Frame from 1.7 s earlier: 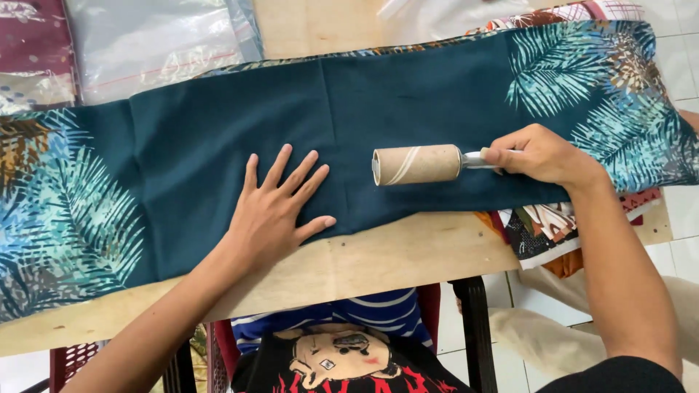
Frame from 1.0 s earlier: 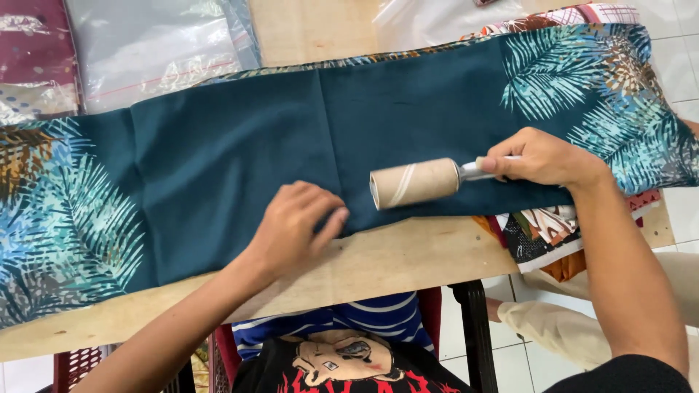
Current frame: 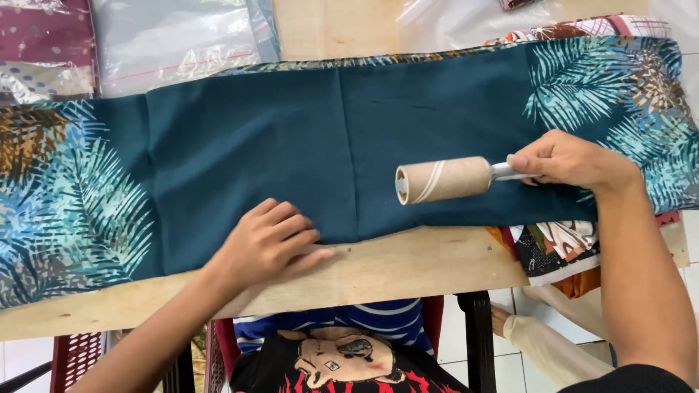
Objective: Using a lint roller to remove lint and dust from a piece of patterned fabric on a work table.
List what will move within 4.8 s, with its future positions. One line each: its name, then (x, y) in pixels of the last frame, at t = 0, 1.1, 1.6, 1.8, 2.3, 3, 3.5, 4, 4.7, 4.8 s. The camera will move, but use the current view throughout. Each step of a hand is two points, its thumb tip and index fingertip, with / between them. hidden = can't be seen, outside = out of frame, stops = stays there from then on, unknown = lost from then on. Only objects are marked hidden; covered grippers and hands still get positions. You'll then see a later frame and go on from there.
lint roller with white handle: (467, 176) (443, 186) (447, 101) (443, 143) (445, 133) (446, 131) (443, 144) (437, 155) (428, 127) (422, 102)
left hand: (336, 253)/(312, 243) (392, 280)/(392, 231) (389, 279)/(390, 237) (379, 217)/(372, 223) (379, 189)/(363, 207) (368, 169)/(368, 174) (366, 76)/(358, 53) (356, 106)/(355, 74) (361, 176)/(350, 67) (361, 176)/(349, 66)
right hand: (510, 162)/(540, 188) (485, 181)/(498, 192) (486, 118)/(496, 120) (483, 140)/(495, 155) (485, 133)/(497, 152) (487, 132)/(494, 151) (484, 143)/(492, 157) (475, 144)/(505, 157) (467, 119)/(470, 120) (461, 102)/(465, 104)

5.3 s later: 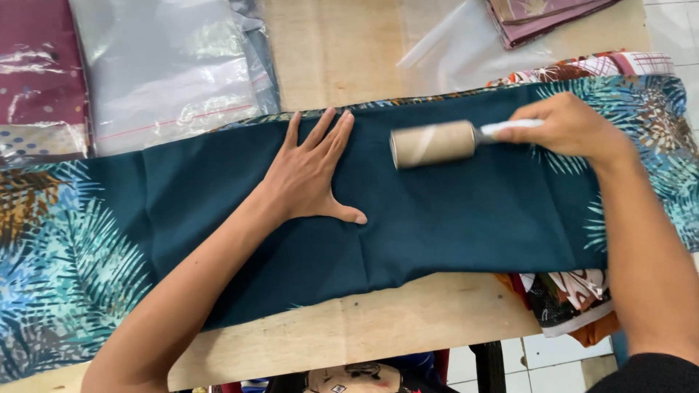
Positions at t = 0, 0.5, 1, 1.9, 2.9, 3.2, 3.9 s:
lint roller with white handle: (461, 138) (470, 125) (487, 143) (522, 233) (518, 169) (536, 181) (549, 120)
left hand: (364, 225)/(351, 118) (366, 225)/(354, 119) (379, 224)/(373, 137) (437, 301)/(438, 257) (430, 259)/(439, 239) (440, 248)/(448, 158) (439, 254)/(439, 155)
right hand: (500, 135)/(508, 144) (511, 128)/(514, 130) (535, 147)/(529, 137) (566, 217)/(554, 221) (571, 166)/(556, 150) (580, 176)/(566, 169) (602, 130)/(596, 111)

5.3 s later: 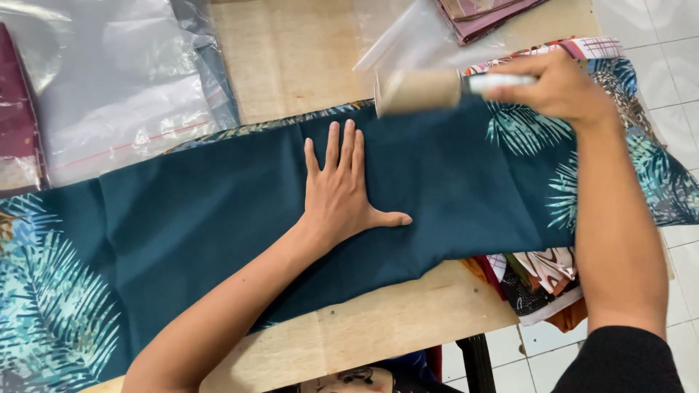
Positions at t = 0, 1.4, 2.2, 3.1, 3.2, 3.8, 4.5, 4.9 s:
lint roller with white handle: (448, 88) (475, 75) (473, 84) (487, 81) (497, 102) (527, 222) (500, 109) (509, 152)
left hand: (410, 222)/(358, 130) (218, 133)/(208, 136) (112, 153)/(95, 153) (264, 195)/(240, 187) (394, 293)/(372, 257) (433, 239)/(438, 222) (444, 275)/(443, 180) (454, 318)/(480, 248)
right hand: (489, 98)/(486, 73) (516, 88)/(514, 81) (513, 95)/(510, 86) (534, 89)/(526, 89) (547, 112)/(542, 118) (575, 214)/(572, 211) (545, 117)/(557, 121) (552, 145)/(549, 137)

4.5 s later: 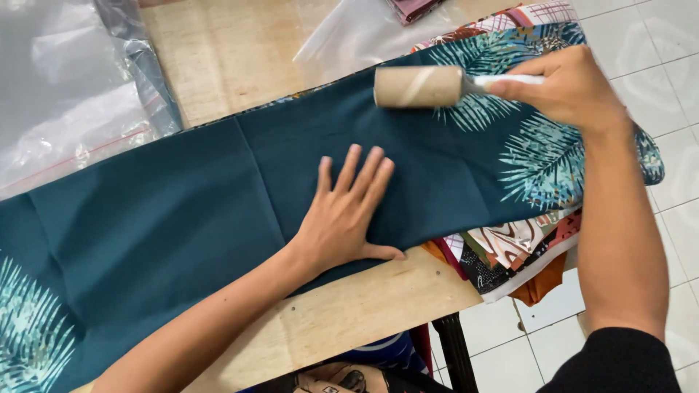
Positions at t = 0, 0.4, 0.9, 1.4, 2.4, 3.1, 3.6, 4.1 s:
lint roller with white handle: (448, 86) (465, 130) (442, 123) (406, 55) (395, 117) (378, 77) (518, 161) (536, 150)
left hand: (406, 260)/(390, 163) (413, 302)/(437, 229) (411, 303)/(437, 228) (410, 307)/(438, 228) (410, 303)/(438, 230) (409, 305)/(438, 229) (450, 288)/(453, 235) (545, 294)/(547, 216)
right hand: (491, 89)/(506, 92) (504, 117)/(502, 110) (484, 107)/(477, 93) (444, 50)/(453, 45) (426, 99)/(424, 94) (411, 69)/(417, 60) (567, 140)/(556, 129) (587, 130)/(583, 123)

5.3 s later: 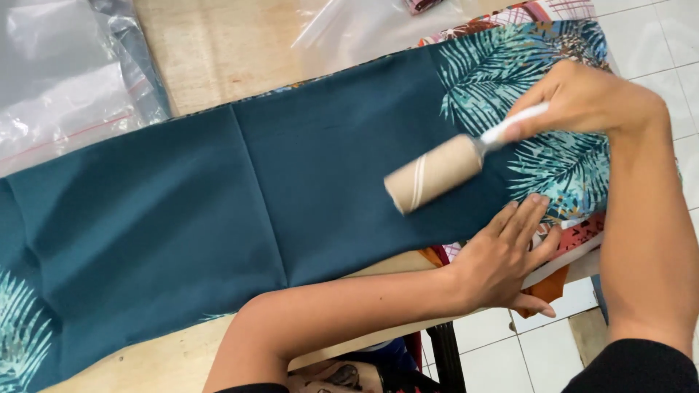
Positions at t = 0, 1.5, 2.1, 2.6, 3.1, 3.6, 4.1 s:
lint roller with white handle: (462, 157) (511, 158) (483, 28) (577, 180) (540, 133) (528, 16) (494, 74)
left hand: (554, 317)/(556, 227) (552, 319)/(557, 227) (554, 321)/(560, 226) (561, 299)/(587, 243) (584, 309)/(592, 232) (583, 315)/(590, 233) (582, 316)/(589, 233)
right hand: (502, 137)/(503, 132) (552, 133)/(549, 130) (527, 29)/(541, 39) (634, 172)/(634, 159) (586, 128)/(614, 140) (569, 18)/(600, 46) (534, 67)/(541, 63)

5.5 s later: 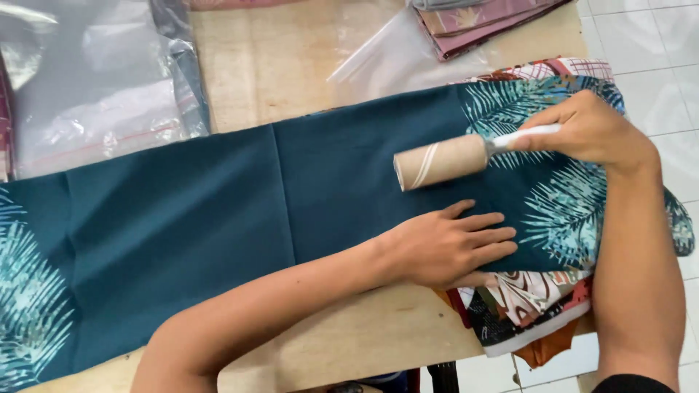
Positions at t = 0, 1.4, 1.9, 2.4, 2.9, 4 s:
lint roller with white handle: (470, 154) (461, 140) (471, 65) (470, 66) (466, 71) (462, 75)
left hand: (493, 283)/(515, 248) (470, 321)/(511, 249) (403, 216)/(421, 166) (382, 163)/(350, 105) (402, 190)/(389, 120) (365, 162)/(331, 100)
right hand: (514, 148)/(515, 140) (497, 136)/(504, 131) (518, 78)/(529, 109) (517, 77)/(512, 104) (513, 79)/(508, 108) (507, 81)/(510, 112)

